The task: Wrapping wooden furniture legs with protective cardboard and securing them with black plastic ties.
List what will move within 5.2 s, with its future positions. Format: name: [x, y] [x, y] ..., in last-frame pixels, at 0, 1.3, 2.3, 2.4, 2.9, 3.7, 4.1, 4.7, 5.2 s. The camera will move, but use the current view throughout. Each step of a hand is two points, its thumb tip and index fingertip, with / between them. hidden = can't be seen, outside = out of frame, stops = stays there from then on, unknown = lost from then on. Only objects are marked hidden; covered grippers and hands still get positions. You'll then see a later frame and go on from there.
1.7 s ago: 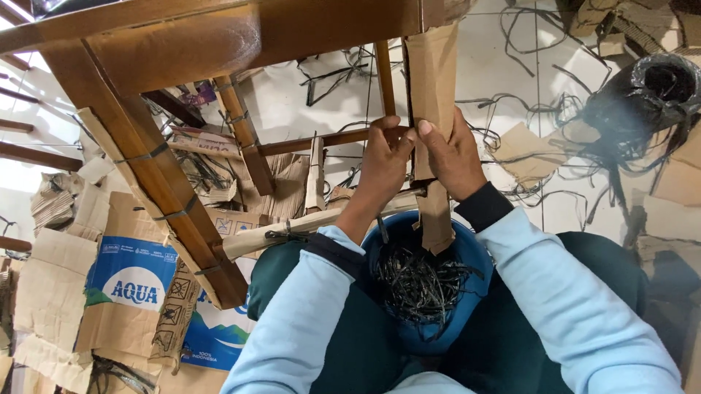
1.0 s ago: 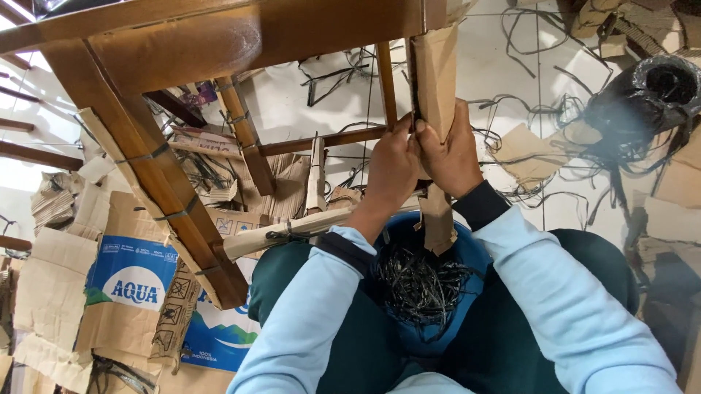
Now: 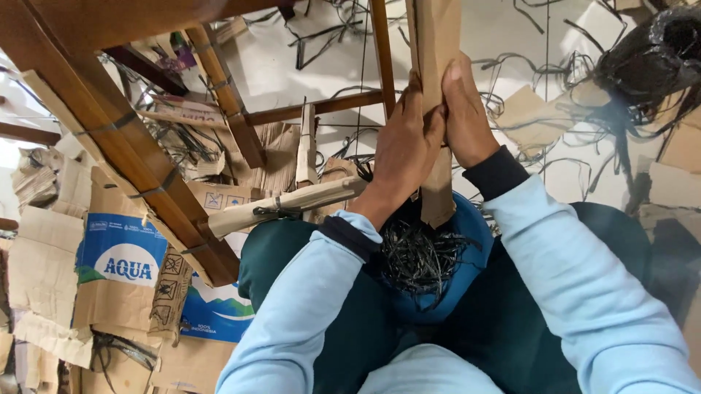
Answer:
left hand: [438, 112]/[424, 90] [410, 113]/[406, 78] [427, 105]/[413, 67] [428, 106]/[412, 66] [439, 104]/[412, 65] [439, 104]/[412, 66] [439, 102]/[414, 62] [439, 99]/[414, 67] [403, 74]/[411, 83]
right hand: [454, 66]/[428, 53] [431, 77]/[441, 36] [439, 65]/[444, 25] [440, 65]/[443, 25] [462, 82]/[434, 74] [440, 221]/[438, 207] [564, 98]/[570, 123] [472, 66]/[463, 81] [454, 63]/[460, 77]

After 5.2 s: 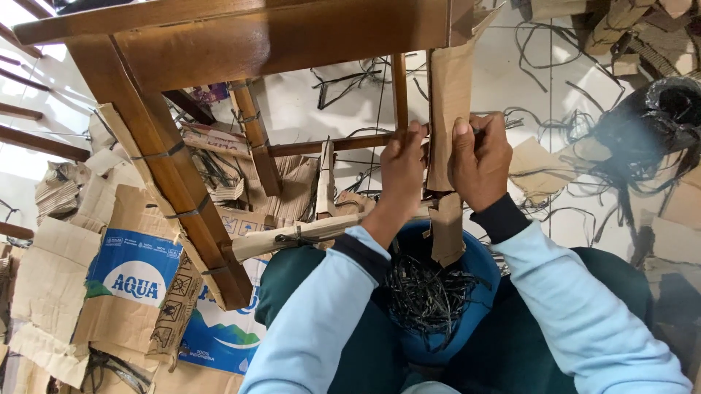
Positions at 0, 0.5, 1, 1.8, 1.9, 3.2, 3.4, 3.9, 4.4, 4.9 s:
long brown cardboard strip: [447, 134] [448, 132] [447, 132] [448, 133] [448, 133] [457, 136] [457, 140] [457, 145] [456, 144] [454, 135]
black plastic tie: [473, 125] [477, 119] [478, 119] [422, 105] [405, 88] [464, 106] [462, 109] [460, 107] [456, 110] [465, 122]
left hand: [421, 125]/[427, 132] [430, 113]/[447, 110] [429, 118]/[434, 100] [420, 97]/[394, 86] [424, 99]/[391, 85] [468, 119]/[477, 116] [470, 117]/[473, 118] [459, 115]/[461, 123] [448, 111]/[441, 86] [458, 137]/[457, 129]
right hand: [468, 120]/[472, 131] [470, 122]/[474, 133] [469, 123]/[474, 134] [473, 122]/[467, 132] [473, 121]/[468, 130] [480, 109]/[473, 100] [484, 107]/[479, 111] [466, 121]/[471, 101] [457, 124]/[456, 114] [478, 110]/[475, 120]

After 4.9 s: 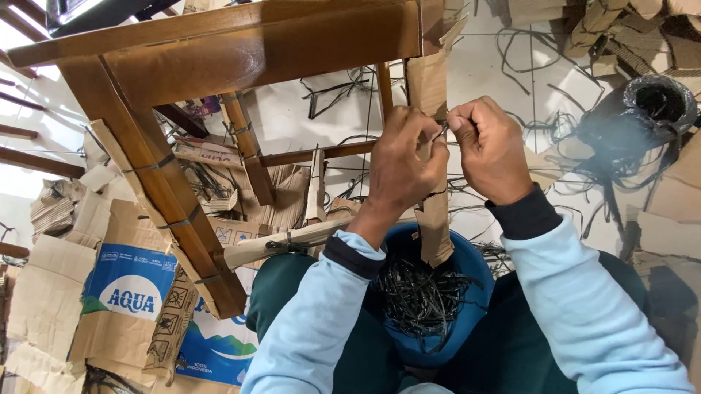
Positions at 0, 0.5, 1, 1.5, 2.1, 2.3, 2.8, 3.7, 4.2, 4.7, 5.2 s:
long brown cardboard strip: [434, 138] [440, 141] [438, 142] [440, 145] [441, 148] stops
black plastic tie: [442, 125] [447, 110] [446, 110] [454, 109] [459, 104] [466, 112] [465, 109] [456, 108] [449, 99] [448, 115] [448, 104]
left hand: [437, 139]/[435, 132] [438, 117]/[442, 119] [431, 117]/[432, 119] [450, 104]/[452, 111] [459, 104]/[457, 107] [459, 110]/[463, 105] [455, 115]/[455, 117] [456, 114]/[464, 109] [449, 104]/[440, 83] [442, 124]/[445, 83] [442, 116]/[448, 80]
right hand: [455, 113]/[452, 123] [465, 93]/[470, 100] [480, 91]/[477, 105] [475, 89]/[468, 103] [464, 99]/[459, 116] [479, 103]/[477, 120] [479, 97]/[468, 88] [461, 102]/[457, 106] [457, 108]/[467, 106] [457, 113]/[454, 108] [456, 110]/[456, 119]

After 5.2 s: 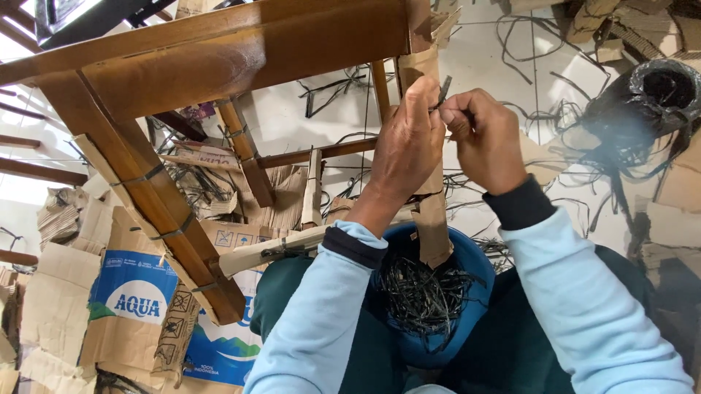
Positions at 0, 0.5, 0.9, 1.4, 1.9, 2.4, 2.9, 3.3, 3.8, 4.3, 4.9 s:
long brown cardboard strip: [435, 151] [433, 148] [435, 146] [435, 146] [435, 147] [435, 147] [433, 151] [433, 144] [422, 139] stops
black plastic tie: [440, 102] [440, 102] [441, 102] [441, 102] [441, 102] [441, 106] [434, 113] [431, 113] [425, 114] stops
left hand: [434, 115]/[437, 78] [438, 120]/[441, 113] [440, 116]/[436, 109] [442, 117]/[437, 110] [442, 116]/[437, 113] [437, 113]/[433, 111] [425, 123]/[422, 122] [422, 127]/[423, 123] [423, 197]/[426, 192] [417, 237]/[405, 223] [412, 228]/[412, 231]
right hand: [447, 108]/[448, 118] [446, 105]/[443, 112] [446, 104]/[444, 111] [446, 104]/[446, 110] [445, 104]/[447, 110] [446, 100]/[445, 110] [451, 92]/[447, 105] [453, 92]/[443, 101] [447, 150]/[439, 156] [425, 235]/[437, 211] [418, 230]/[439, 210]

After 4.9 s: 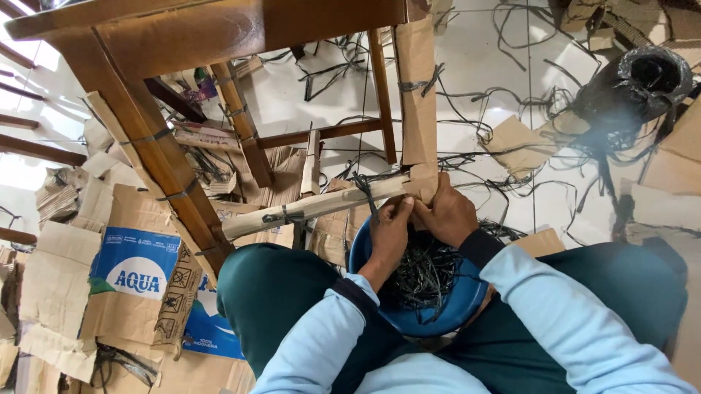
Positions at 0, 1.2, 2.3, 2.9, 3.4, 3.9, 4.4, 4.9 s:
black plastic tie: hidden hidden hidden hidden hidden [463, 200] [443, 193] [408, 198]
left hand: [407, 198]/[407, 202] [417, 214]/[410, 192] [419, 213]/[418, 193] [430, 208]/[419, 194] [429, 207]/[421, 195] [426, 203]/[421, 196] [420, 198]/[400, 192] [416, 199]/[410, 191]
right hand: [412, 200]/[433, 182] [414, 192]/[420, 177] [403, 199]/[406, 172] [438, 244]/[446, 244] [442, 220]/[445, 218] [452, 178]/[450, 172] [434, 189]/[431, 191] [429, 191]/[433, 195]

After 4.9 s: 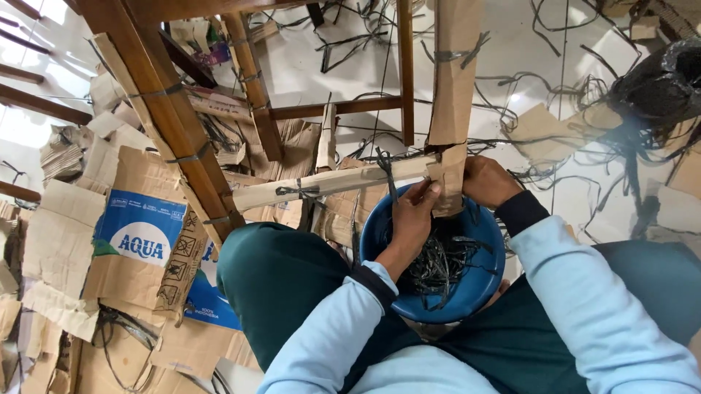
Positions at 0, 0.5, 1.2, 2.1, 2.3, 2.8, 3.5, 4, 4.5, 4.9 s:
black plastic tie: [429, 183] [426, 177] [460, 193] [453, 200] [455, 198] [455, 191] [453, 196] [456, 189] [448, 188] [448, 190]
left hand: [439, 184]/[431, 175] [431, 194]/[432, 185] [461, 197]/[458, 193] [465, 196]/[469, 187] [463, 200]/[464, 196] [458, 185]/[463, 198] [457, 196]/[462, 183] [450, 194]/[454, 178] [445, 191]/[441, 178] [450, 192]/[442, 189]
right hand: [453, 177]/[456, 182] [463, 175]/[463, 180] [479, 196]/[468, 184] [461, 202]/[460, 204] [463, 192]/[461, 199] [471, 186]/[468, 180] [467, 201]/[467, 198] [465, 193]/[460, 179] [460, 195]/[455, 186] [457, 185]/[455, 193]

